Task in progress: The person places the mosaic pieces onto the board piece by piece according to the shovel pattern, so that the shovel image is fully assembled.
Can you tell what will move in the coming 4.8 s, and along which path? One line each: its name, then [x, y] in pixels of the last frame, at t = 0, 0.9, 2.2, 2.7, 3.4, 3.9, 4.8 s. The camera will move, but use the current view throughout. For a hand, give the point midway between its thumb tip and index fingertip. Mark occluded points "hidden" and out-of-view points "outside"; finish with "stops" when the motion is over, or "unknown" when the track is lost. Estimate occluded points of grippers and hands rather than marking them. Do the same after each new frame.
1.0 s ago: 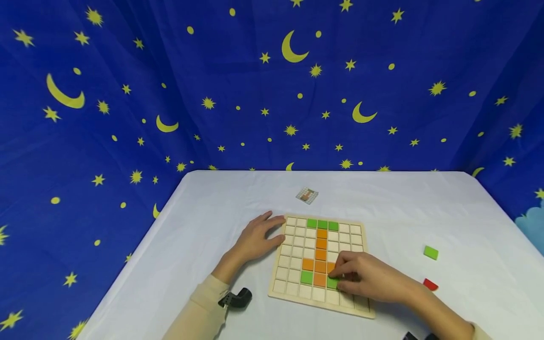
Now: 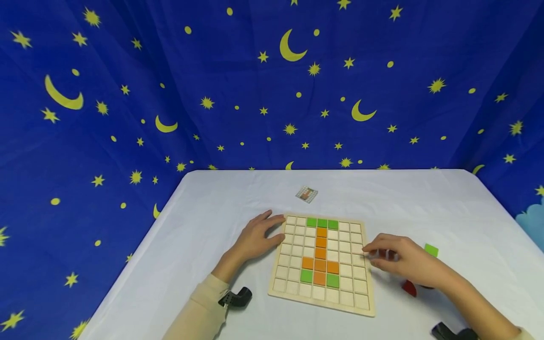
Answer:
green square tile: [432, 250] hidden [428, 254] [409, 255] [382, 256] [366, 254] [344, 269]
right hand: [365, 258] [416, 244] [423, 256] [404, 256] [377, 258] [361, 256] [339, 270]

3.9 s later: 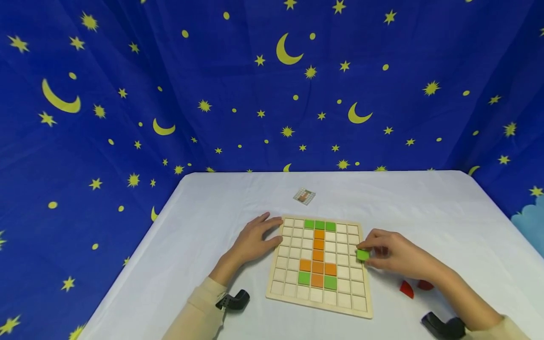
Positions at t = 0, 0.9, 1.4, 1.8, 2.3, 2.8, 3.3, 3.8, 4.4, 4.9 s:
green square tile: [363, 255] [342, 270] [328, 280] [319, 288] [317, 292] stops
right hand: [359, 257] [336, 272] [324, 283] [314, 291] [311, 296] [311, 299] [317, 292] [341, 282] [378, 273] [397, 285]

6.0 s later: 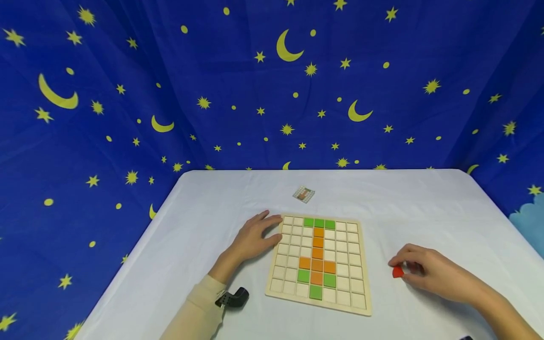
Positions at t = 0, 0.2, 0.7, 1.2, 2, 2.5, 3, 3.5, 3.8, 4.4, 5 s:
red quarter-circle tile: [398, 272] [393, 271] [389, 273] [386, 273] [366, 266] [347, 266] [325, 271] [304, 280] [300, 291] stops
right hand: [394, 273] [390, 271] [384, 272] [382, 275] [363, 269] [343, 267] [321, 272] [297, 282] [295, 294] stops

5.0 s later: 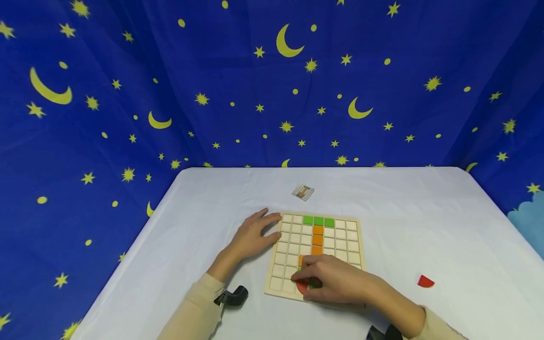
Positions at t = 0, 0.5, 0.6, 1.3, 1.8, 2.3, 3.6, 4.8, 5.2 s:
red quarter-circle tile: [425, 281] [425, 281] [425, 281] [425, 281] [425, 281] [425, 281] [412, 285] [360, 275] [345, 283]
right hand: [294, 291] [297, 291] [296, 291] [338, 276] [375, 264] [415, 267] [408, 288] [354, 278] [338, 285]

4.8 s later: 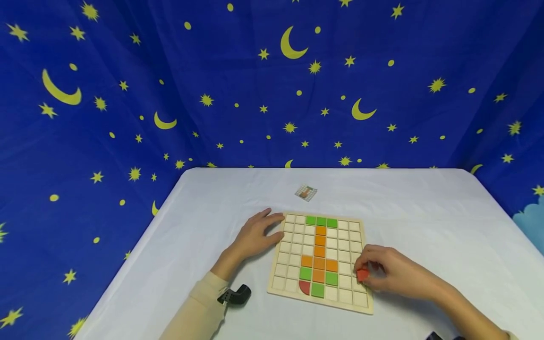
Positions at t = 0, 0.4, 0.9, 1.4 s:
red quarter-circle tile: [363, 275] [347, 282] [332, 290] [329, 292]
right hand: [357, 278] [341, 285] [325, 293] [324, 295]

